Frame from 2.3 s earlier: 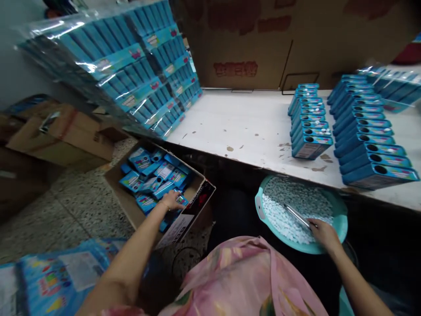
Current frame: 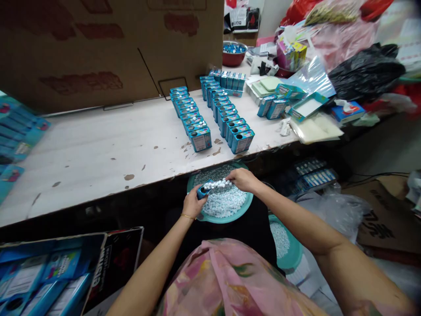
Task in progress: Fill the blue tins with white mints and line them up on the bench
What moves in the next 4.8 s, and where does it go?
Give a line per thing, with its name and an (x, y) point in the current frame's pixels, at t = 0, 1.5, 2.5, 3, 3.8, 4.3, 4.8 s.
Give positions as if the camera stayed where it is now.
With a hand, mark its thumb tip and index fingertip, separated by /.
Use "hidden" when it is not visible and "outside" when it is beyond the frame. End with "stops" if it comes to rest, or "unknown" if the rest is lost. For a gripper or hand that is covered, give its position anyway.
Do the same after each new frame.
metal scoop: (219, 183) (220, 184) (223, 194) (219, 187) (221, 184) (218, 195) (216, 186)
blue mint tin: (204, 190) (200, 188) (194, 188) (195, 188) (202, 188) (190, 188) (206, 189)
left hand: (206, 195)/(203, 186) (202, 192)/(197, 184) (197, 193)/(191, 185) (197, 192)/(192, 185) (203, 195)/(199, 185) (193, 192)/(187, 186) (205, 194)/(203, 184)
right hand: (232, 181)/(225, 182) (233, 184)/(226, 184) (230, 194)/(226, 195) (232, 187)/(227, 186) (238, 182)/(233, 185) (221, 197)/(217, 195) (230, 184)/(224, 188)

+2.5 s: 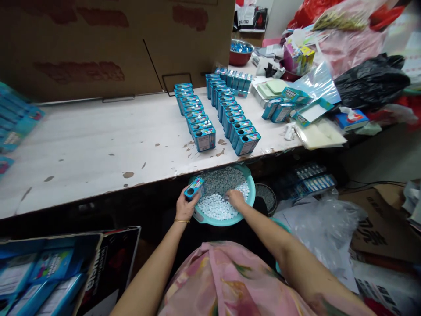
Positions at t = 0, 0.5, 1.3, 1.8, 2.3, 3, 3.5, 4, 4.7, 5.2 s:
metal scoop: (224, 196) (221, 189) (225, 187) (219, 197) (219, 188) (233, 192) (215, 194) (216, 189) (237, 181) (235, 185)
blue mint tin: (194, 188) (195, 189) (203, 190) (190, 189) (206, 190) (200, 193) (188, 190) (207, 191) (198, 186) (204, 148)
left hand: (199, 194)/(193, 186) (199, 194)/(194, 186) (205, 196)/(201, 187) (195, 193)/(189, 186) (207, 196)/(205, 186) (203, 199)/(198, 189) (194, 195)/(187, 187) (207, 198)/(204, 186) (199, 193)/(196, 181) (203, 155)/(188, 141)
right hand: (231, 196)/(227, 197) (235, 189)/(229, 188) (242, 185)/(236, 188) (222, 199)/(217, 197) (234, 187)/(227, 190) (246, 191)/(240, 192) (228, 195)/(222, 193) (228, 187)/(225, 190) (252, 182)/(244, 181) (249, 187)/(241, 186)

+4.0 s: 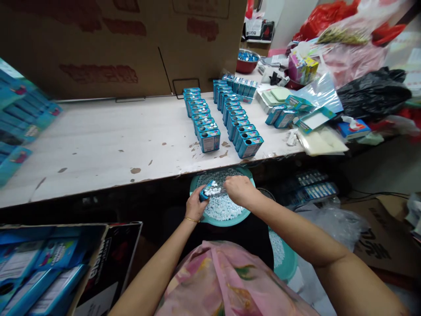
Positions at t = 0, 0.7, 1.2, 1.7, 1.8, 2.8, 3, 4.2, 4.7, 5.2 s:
metal scoop: (218, 188) (238, 182) (236, 186) (228, 198) (228, 199) (231, 197) (236, 194) (224, 188) (226, 186) (217, 195)
blue mint tin: (209, 190) (201, 184) (208, 148) stops
blue mint tin: hidden hidden hidden hidden hidden (165, 207) (176, 225) (209, 188) (209, 186) (193, 191)
left hand: (208, 197)/(206, 186) (201, 191)/(199, 179) (206, 155)/(194, 141) (90, 275)/(78, 263) (90, 283)/(77, 268) (156, 207)/(160, 205) (173, 225)/(169, 216) (200, 189)/(202, 190) (198, 188)/(200, 189) (183, 195)/(186, 193)
right hand: (229, 187)/(226, 190) (252, 183)/(245, 182) (250, 189)/(242, 187) (236, 200)/(233, 200) (236, 200)/(233, 200) (240, 200)/(234, 198) (246, 195)/(242, 197) (239, 187)/(233, 188) (239, 185)/(235, 186) (222, 198)/(218, 199)

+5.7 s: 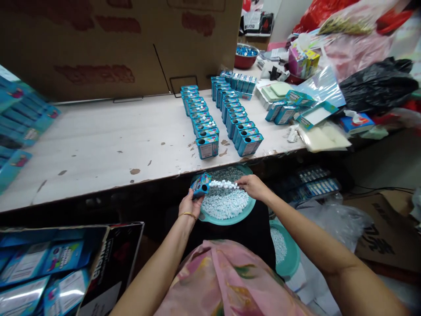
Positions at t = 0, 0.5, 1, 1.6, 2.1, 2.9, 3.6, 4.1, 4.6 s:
metal scoop: (225, 184) (220, 185) (221, 198) (223, 186) (221, 184) (215, 194) (220, 186) (233, 194) (232, 193)
blue mint tin: (201, 185) (209, 186) (192, 192) (201, 185) (206, 186) (193, 189) (206, 186) (197, 189) (209, 163)
left hand: (191, 189)/(194, 189) (199, 189)/(201, 190) (184, 196)/(186, 194) (192, 190)/(195, 189) (197, 191)/(199, 190) (184, 194)/(187, 193) (197, 192)/(199, 191) (190, 191)/(190, 191) (197, 160)/(196, 160)
right hand: (238, 186)/(232, 187) (230, 184)/(228, 185) (227, 198)/(223, 197) (237, 186)/(230, 187) (232, 186)/(229, 186) (227, 196)/(222, 194) (230, 187)/(227, 188) (247, 194)/(242, 196) (214, 162)/(203, 152)

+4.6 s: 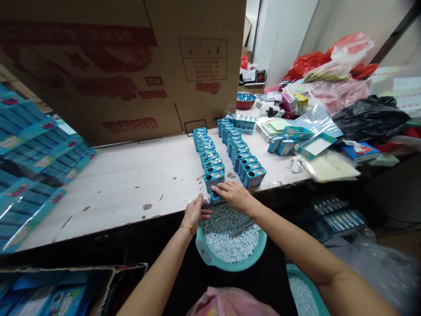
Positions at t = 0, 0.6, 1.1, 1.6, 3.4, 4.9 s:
blue mint tin: (214, 169) (214, 166) (214, 162) (221, 150) hidden hidden
blue mint tin: (215, 180) (214, 176) (212, 177) (220, 165) hidden hidden
blue mint tin: (217, 196) (214, 186) (212, 181) (220, 169) (228, 169) (228, 169)
row of blue mint tins: (209, 157) (206, 154) (206, 145) (213, 140) (218, 146) (218, 146)
left hand: (206, 195)/(205, 194) (195, 164)/(193, 158) unknown
right hand: (222, 197)/(211, 188) (219, 190)/(206, 173) (211, 179)/(204, 171) (219, 169)/(212, 157) (252, 229)/(250, 235) (253, 228)/(249, 229)

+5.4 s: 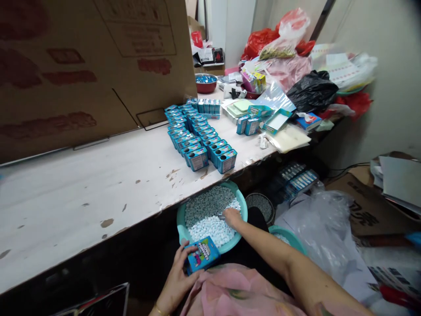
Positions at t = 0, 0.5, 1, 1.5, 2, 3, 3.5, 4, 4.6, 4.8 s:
metal scoop: (222, 216) (211, 210) (215, 209) (209, 211) (217, 216) (207, 214) (211, 220) (215, 211) (207, 215) (223, 206)
blue mint tin: (202, 254) (197, 238) (200, 216) (206, 215) (184, 222) (203, 217) (187, 220) (193, 217) (200, 217) (194, 218)
left hand: (201, 268)/(198, 251) (188, 249)/(189, 233) (200, 222)/(197, 215) (202, 221)/(202, 214) (186, 229)/(180, 222) (200, 225)/(198, 214) (189, 225)/(181, 218) (194, 224)/(189, 215) (199, 224)/(195, 213) (194, 226)/(190, 217)
right hand: (226, 215)/(224, 217) (223, 212)/(218, 213) (229, 206)/(224, 209) (219, 207)/(217, 206) (225, 216)/(221, 218) (217, 213)/(217, 213) (220, 221)/(214, 220) (229, 210)/(223, 213) (221, 211)/(220, 214) (237, 204)/(232, 206)

